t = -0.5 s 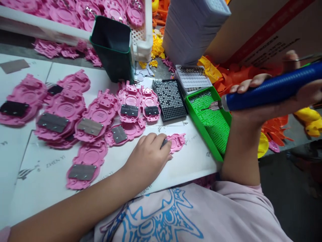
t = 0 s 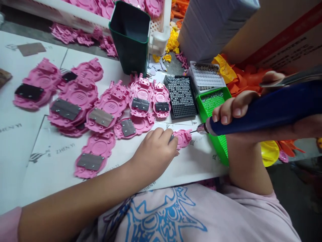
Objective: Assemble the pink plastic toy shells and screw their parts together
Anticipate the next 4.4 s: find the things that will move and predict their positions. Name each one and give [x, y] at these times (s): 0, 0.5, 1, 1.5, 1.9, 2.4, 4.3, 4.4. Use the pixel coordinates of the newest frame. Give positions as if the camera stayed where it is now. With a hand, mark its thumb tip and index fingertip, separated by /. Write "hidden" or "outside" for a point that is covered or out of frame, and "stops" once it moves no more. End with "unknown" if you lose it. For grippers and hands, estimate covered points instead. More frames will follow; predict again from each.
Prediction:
blue electric screwdriver: [267, 111] [258, 111] [247, 125] [294, 97] [300, 77] [297, 77] [240, 117] [236, 122]
left hand: [175, 150]/[174, 142] [175, 150]/[174, 143] [176, 147]/[174, 144] [179, 160]/[178, 146] [177, 161]/[178, 142] [178, 162]/[178, 142] [179, 157]/[176, 144] [179, 154]/[177, 145]
right hand: outside/[280, 78] [304, 128]/[252, 87] [268, 148]/[233, 113] outside [300, 74]/[294, 56] [295, 74]/[284, 62] [274, 133]/[237, 93] [264, 145]/[236, 100]

